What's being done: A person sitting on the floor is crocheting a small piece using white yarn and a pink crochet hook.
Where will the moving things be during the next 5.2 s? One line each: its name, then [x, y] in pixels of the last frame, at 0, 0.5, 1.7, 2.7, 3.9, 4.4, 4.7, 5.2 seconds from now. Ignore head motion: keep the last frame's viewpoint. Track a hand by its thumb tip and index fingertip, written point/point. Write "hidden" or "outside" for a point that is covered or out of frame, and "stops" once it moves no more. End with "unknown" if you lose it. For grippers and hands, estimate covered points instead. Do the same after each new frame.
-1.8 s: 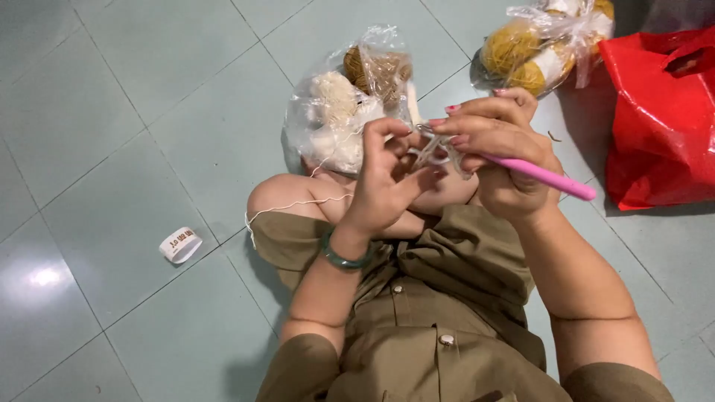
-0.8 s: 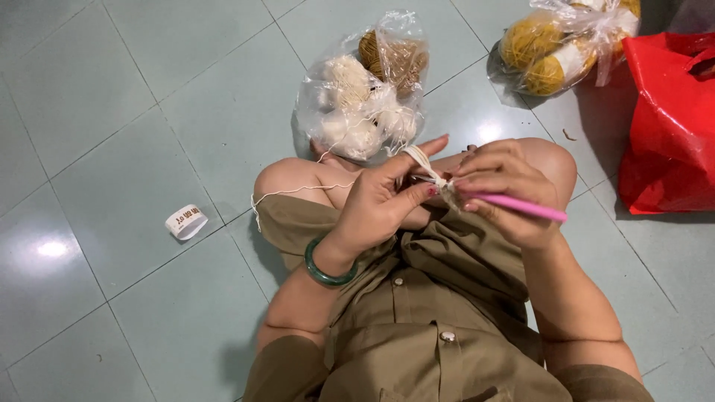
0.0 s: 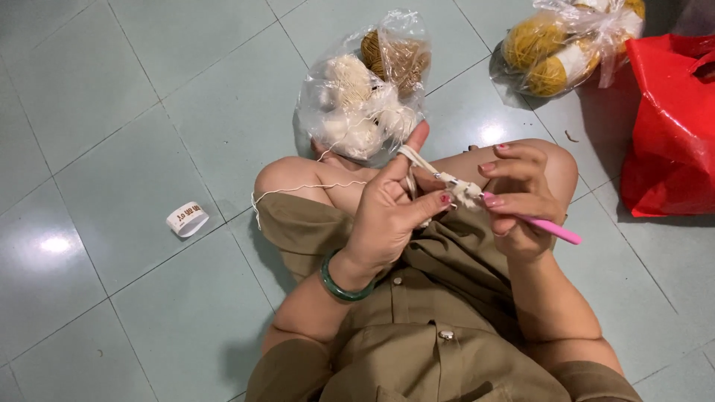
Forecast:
pink crochet hook: [514, 211] [529, 207] [530, 199] [495, 206] [490, 170] [505, 174] [514, 186] [516, 199]
small white crocheted piece: [465, 195] [462, 206] [438, 210] [455, 210] [445, 198] [440, 202] [435, 201] [431, 200]
left hand: [449, 197]/[422, 128] [438, 206]/[427, 127] [440, 219]/[441, 125] [456, 211]/[454, 183] [431, 197]/[436, 176] [416, 186]/[427, 170] [417, 183]/[427, 183] [413, 179]/[421, 180]
right hand: [498, 231]/[483, 206] [514, 226]/[504, 205] [525, 214]/[508, 199] [481, 226]/[464, 203] [521, 167]/[494, 165] [524, 179]/[502, 174] [527, 191]/[506, 185] [506, 205]/[492, 198]

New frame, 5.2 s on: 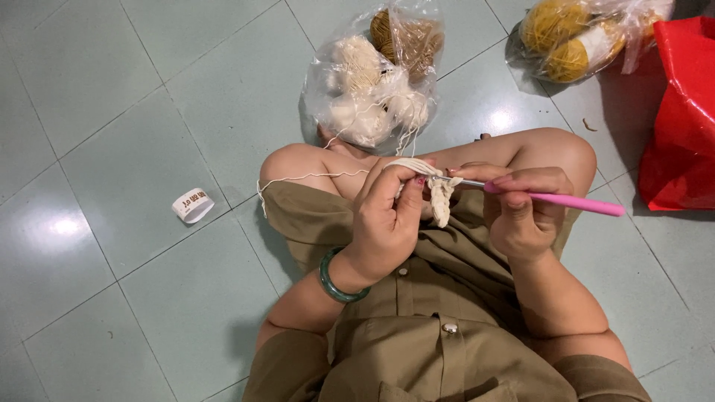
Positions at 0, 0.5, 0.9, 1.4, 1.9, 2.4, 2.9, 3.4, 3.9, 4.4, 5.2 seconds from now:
pink crochet hook: [528, 194] [523, 202] [517, 173] [468, 156] [466, 151] [475, 155] [482, 154] [487, 155] [472, 158] [492, 154] [521, 168]
small white crocheted piece: [439, 194] [437, 189] [440, 188] [456, 181] [458, 163] [455, 168] [455, 172] [453, 175] [452, 178] [459, 178] [464, 189]
left hand: [421, 172]/[429, 173] [424, 168]/[430, 171] [431, 165]/[432, 168] [437, 159]/[441, 169] [434, 164]/[440, 161] [432, 161]/[437, 166] [434, 161]/[437, 165] [439, 159]/[440, 165] [434, 147]/[440, 165] [436, 173]/[435, 167] [436, 181]/[446, 179]
right hand: [518, 201]/[503, 192] [507, 210]/[499, 195] [516, 178]/[499, 171] [487, 138]/[462, 149] [487, 142]/[466, 147] [498, 144]/[477, 149] [500, 145]/[477, 151] [501, 145]/[480, 151] [490, 144]/[468, 154] [514, 148]/[488, 149] [546, 167]/[516, 166]

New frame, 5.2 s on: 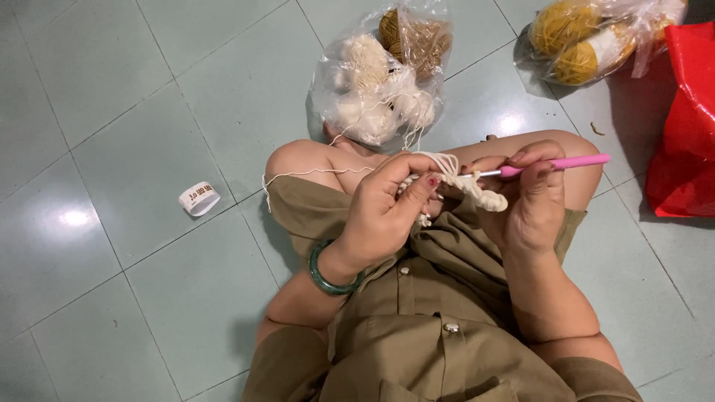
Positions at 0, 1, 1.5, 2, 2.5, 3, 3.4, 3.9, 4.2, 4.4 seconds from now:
pink crochet hook: [527, 169] [515, 168] [473, 193] [497, 192] [517, 172] [490, 159] [492, 160] [494, 173] [497, 175] [500, 176]
small white crocheted piece: [469, 189] [476, 196] [458, 211] [467, 201] [459, 191] [451, 181] [452, 171] [447, 178] [438, 188] [439, 192]
left hand: [441, 180]/[452, 179] [439, 211]/[426, 167] [459, 218]/[443, 187] [467, 194]/[470, 181] [484, 180]/[478, 173] [433, 190]/[428, 168] [439, 188]/[443, 156] [425, 176]/[434, 151] [425, 189]/[433, 158] [424, 193]/[431, 164]
right hand: [553, 168]/[522, 167] [545, 170]/[511, 164] [483, 187]/[461, 191] [479, 197]/[482, 174] [494, 176]/[494, 164] [492, 160]/[484, 154] [489, 159]/[484, 152] [478, 173]/[487, 165] [481, 174]/[491, 166] [483, 177]/[491, 169]

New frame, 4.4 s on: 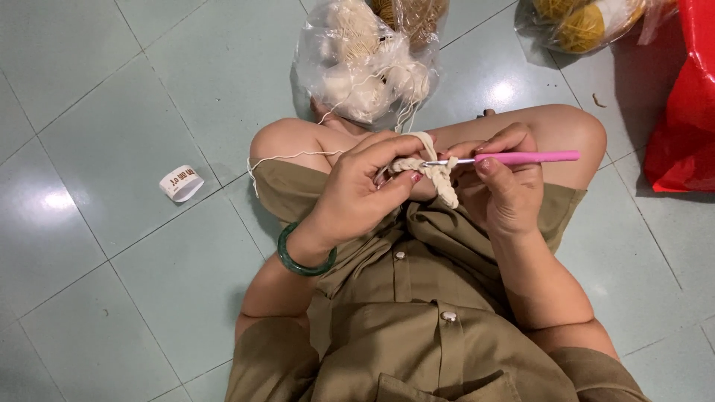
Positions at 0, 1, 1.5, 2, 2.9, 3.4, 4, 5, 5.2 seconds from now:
pink crochet hook: [502, 159] [503, 155] [500, 150] [505, 157] [501, 155] [480, 149] [470, 156] [485, 222] [491, 225]
small white crocheted piece: [437, 176] [455, 182] [450, 174] [454, 185] [452, 174] [466, 166] [461, 178] [439, 172] [446, 176]
left hand: [421, 178]/[428, 147] [426, 179]/[429, 154] [426, 166]/[429, 145] [426, 169]/[433, 155] [429, 157]/[436, 155] [429, 154]/[444, 157] [427, 172]/[439, 150] [425, 164]/[430, 140] [429, 172]/[439, 137]
right hand: [484, 159]/[493, 151] [501, 154]/[497, 149] [497, 150]/[494, 145] [500, 157]/[498, 151] [493, 155]/[493, 149] [491, 145]/[473, 143] [478, 150]/[466, 151] [444, 193]/[459, 189] [447, 195]/[461, 190]

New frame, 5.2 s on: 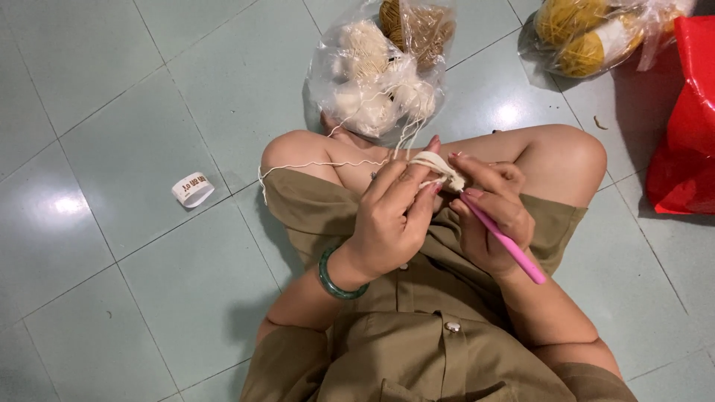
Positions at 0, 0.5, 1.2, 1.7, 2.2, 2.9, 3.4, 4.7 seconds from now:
pink crochet hook: [496, 231] [478, 242] [518, 221] [540, 193] [536, 166] [492, 232] [489, 226] [512, 200]
small white crocheted piece: [452, 183] [450, 192] [463, 200] [445, 185] [449, 183] [444, 213] [443, 215] [472, 214]
left hand: [436, 178]/[447, 146] [441, 184]/[445, 155] [454, 206]/[464, 169] [432, 192]/[444, 156] [433, 182]/[442, 168] [438, 196]/[450, 183] [435, 197]/[443, 198] [444, 222]/[460, 168]
right hand: [453, 202]/[467, 198] [450, 208]/[445, 206] [481, 228]/[492, 211] [502, 192]/[510, 188] [514, 167]/[517, 163] [449, 218]/[454, 207] [445, 209]/[448, 201] [495, 213]/[481, 202]

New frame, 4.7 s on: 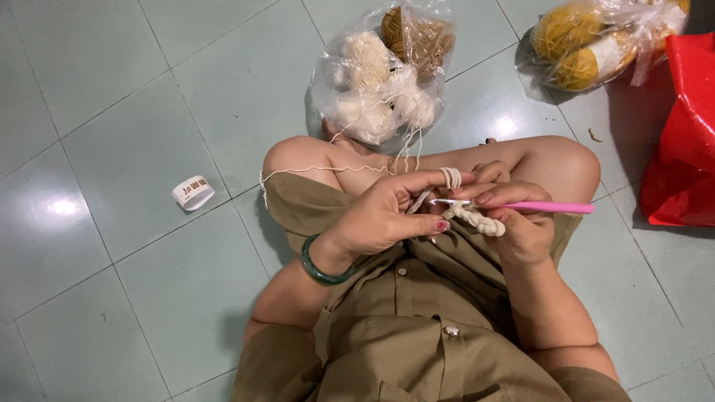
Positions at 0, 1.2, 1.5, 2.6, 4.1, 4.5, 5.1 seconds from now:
pink crochet hook: [512, 205] [503, 231] [511, 223] [504, 232] [515, 216] [530, 212] [519, 190]
small white crocheted piece: [473, 218] [467, 208] [469, 212] [478, 203] [456, 217] [451, 219] [430, 228]
left hand: [445, 225]/[461, 173] [467, 216]/[463, 155] [472, 217]/[466, 147] [471, 205]/[463, 154] [448, 224]/[441, 214] [451, 227]/[444, 149] [441, 228]/[467, 177]
right hand: [495, 218]/[480, 207] [466, 244]/[464, 225] [489, 239]/[474, 215] [476, 246]/[474, 219] [506, 233]/[489, 220] [517, 228]/[498, 215] [531, 191]/[506, 191]

